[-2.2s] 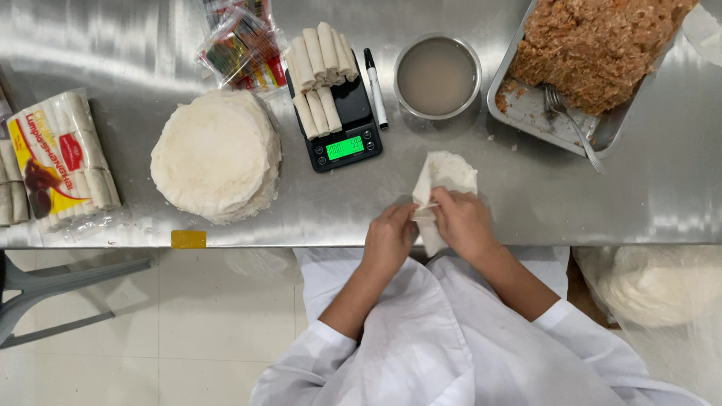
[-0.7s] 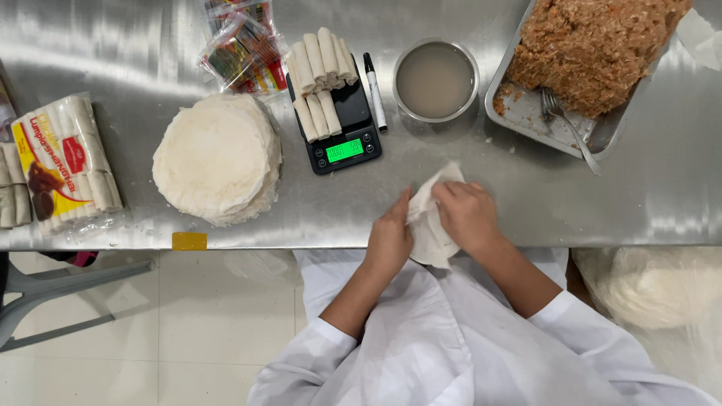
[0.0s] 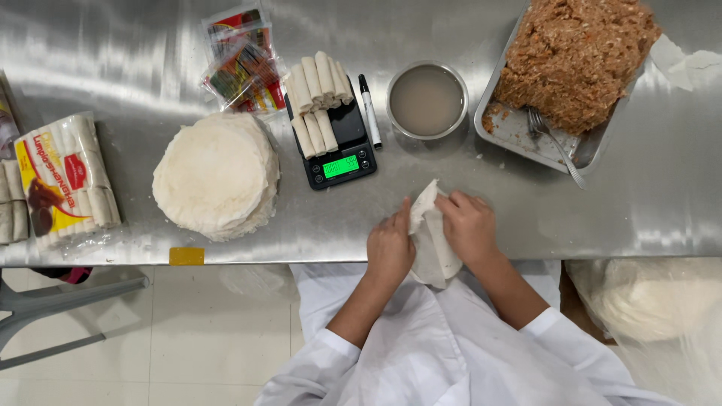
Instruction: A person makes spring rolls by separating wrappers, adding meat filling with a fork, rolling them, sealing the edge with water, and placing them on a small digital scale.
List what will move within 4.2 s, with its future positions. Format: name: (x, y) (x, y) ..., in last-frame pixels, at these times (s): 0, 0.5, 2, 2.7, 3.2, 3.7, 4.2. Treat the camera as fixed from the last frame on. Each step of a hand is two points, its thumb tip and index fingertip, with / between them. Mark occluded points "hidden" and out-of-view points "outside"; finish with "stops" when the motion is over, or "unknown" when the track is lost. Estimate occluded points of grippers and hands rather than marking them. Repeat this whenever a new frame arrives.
thin white spring roll wrapper: (431, 231) (434, 234) (443, 202) (427, 210) stops
thin white spring roll wrapper: (430, 235) (432, 241) (297, 205) stops
metal fork: (555, 144) (555, 144) (555, 144) (557, 138) (555, 108) (542, 116) (538, 134)
left hand: (402, 232)/(406, 200) (410, 221)/(421, 201) (392, 209)/(404, 214) (463, 228)/(466, 200) (466, 230)/(461, 197) stops
right hand: (446, 204)/(437, 201) (447, 218)/(437, 198) (415, 243)/(426, 202) (572, 151)/(565, 145) (570, 112)/(557, 108) (573, 131)/(551, 125) (557, 146)/(542, 132)

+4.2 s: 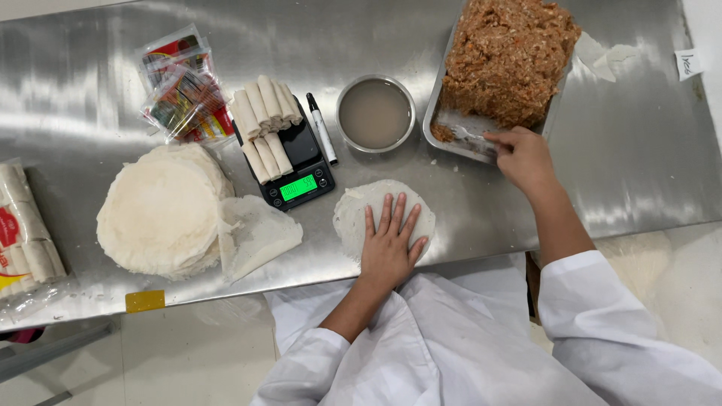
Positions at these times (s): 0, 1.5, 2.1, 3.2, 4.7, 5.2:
metal fork: (483, 139) (473, 180) (504, 146) stops
left hand: (427, 238)/(419, 205) (386, 266)/(385, 259) (391, 242)/(383, 235) (377, 239)/(384, 229) (383, 225)/(384, 220) (375, 229)/(379, 220)
right hand: (502, 148)/(488, 136) (494, 188)/(488, 183) (398, 242)/(393, 236) (390, 236)/(379, 237) (399, 225)/(392, 217) (397, 221)/(400, 222)

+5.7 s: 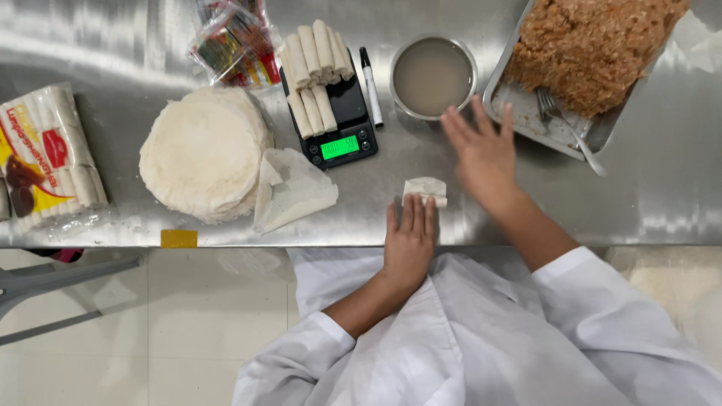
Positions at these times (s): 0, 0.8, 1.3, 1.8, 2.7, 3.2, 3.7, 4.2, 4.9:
thin white spring roll wrapper: (425, 195) (427, 199) (426, 194) (426, 184) (420, 207) (346, 105) (336, 103) stops
thin white spring roll wrapper: (293, 188) (293, 188) (293, 188) (293, 188) (293, 188) (293, 188) (290, 185) (343, 212) (412, 195)
left hand: (424, 225)/(431, 200) (419, 216)/(428, 198) (421, 203)/(428, 196) (414, 180)/(413, 177) (411, 219)/(407, 199) (382, 217)/(387, 203) (302, 183)/(290, 169) (315, 197)/(327, 189) (449, 208)/(440, 175)
right hand: (468, 156)/(443, 119) (432, 187)/(401, 184) (482, 186)/(447, 177) (438, 181)/(438, 180) (439, 195)/(428, 181) (341, 110)/(348, 86) (343, 130)/(338, 102) (351, 207)/(347, 196) (577, 136)/(592, 123)

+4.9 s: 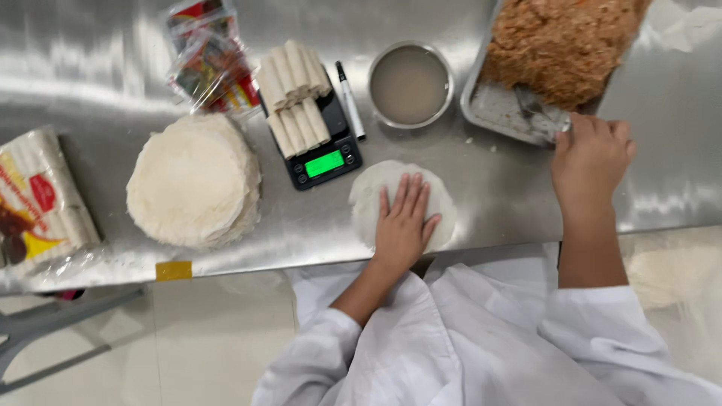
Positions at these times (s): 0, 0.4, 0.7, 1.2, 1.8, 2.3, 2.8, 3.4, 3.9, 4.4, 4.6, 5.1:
metal fork: (549, 117) (581, 98) (569, 88) (544, 125) (448, 232) (433, 235) (518, 146) (508, 168) (577, 138) (551, 130) (569, 104) (550, 123)
left hand: (439, 217)/(427, 185) (447, 225)/(427, 185) (447, 226)/(428, 185) (437, 222)/(429, 203) (404, 249)/(421, 263) (407, 250)/(417, 257) (367, 260)/(360, 249) (362, 256)/(363, 247) (406, 260)/(400, 238) (396, 254)/(403, 253) (406, 254)/(406, 253) (402, 255)/(404, 253)
right hand: (559, 134)/(572, 120) (611, 114)/(596, 103) (611, 110)/(574, 91) (556, 130)/(551, 126) (463, 242)/(459, 231) (443, 234)/(445, 233) (544, 166)/(540, 150) (529, 183)/(523, 166) (599, 156)/(596, 138) (567, 138)/(559, 126) (589, 116)/(586, 102) (576, 122)/(568, 115)

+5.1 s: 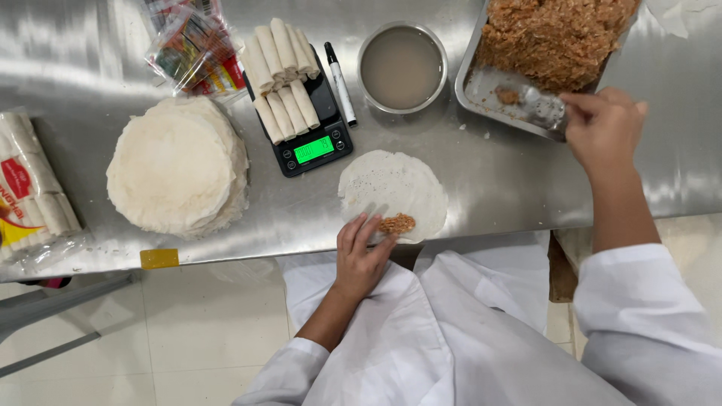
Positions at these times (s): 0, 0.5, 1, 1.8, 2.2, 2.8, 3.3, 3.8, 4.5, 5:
thin white spring roll wrapper: (393, 196) (393, 196) (393, 196) (389, 186) (388, 187) (388, 184) (402, 182) (401, 182) (389, 182) (387, 183)
metal fork: (545, 105) (430, 211) (488, 170) (544, 114) stops
left hand: (393, 238)/(395, 237) (399, 240)/(394, 239) (394, 235)/(390, 237) (395, 219)/(394, 211) (386, 221)/(382, 213) (370, 218)/(375, 207) (391, 211)/(407, 204) (386, 214)/(406, 198) (385, 223)/(391, 226) (385, 209)/(383, 190)
right hand: (571, 104)/(563, 97) (460, 219)/(449, 214) (512, 176)/(505, 158) (402, 217)/(401, 211) (411, 207)/(409, 201) (388, 210)/(375, 209) (431, 202)/(427, 182) (428, 210)/(425, 186) (403, 208)/(397, 202) (404, 199)/(399, 191)

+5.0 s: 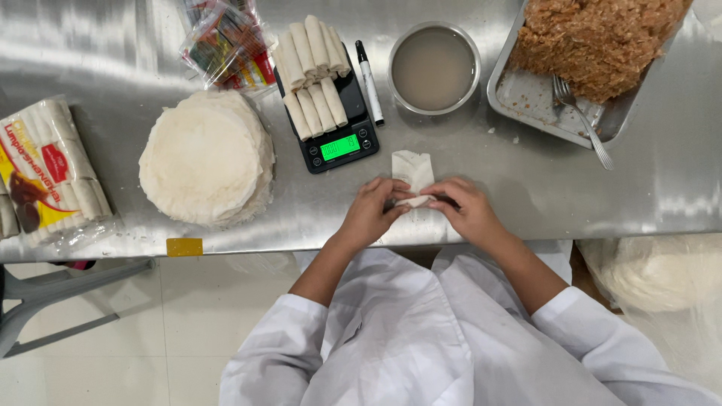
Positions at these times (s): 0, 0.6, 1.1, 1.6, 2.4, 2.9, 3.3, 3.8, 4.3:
thin white spring roll wrapper: (413, 183) (410, 171) (411, 187) (413, 190) (413, 194) (416, 190) (411, 187) (412, 175) (426, 219)
left hand: (409, 208)/(408, 189) (404, 191)/(409, 180) (406, 201)/(417, 195) (410, 218)/(417, 197) (413, 213)/(416, 199) (411, 198)/(416, 196) (401, 195)/(403, 181) (398, 184)/(404, 172) (425, 231)/(417, 210)
right hand: (429, 200)/(425, 191) (428, 187)/(415, 178) (425, 193)/(425, 191) (472, 145)/(447, 109) (431, 181)/(395, 181) (463, 188)/(430, 177) (428, 193)/(421, 184) (425, 182)/(416, 169) (445, 214)/(433, 198)

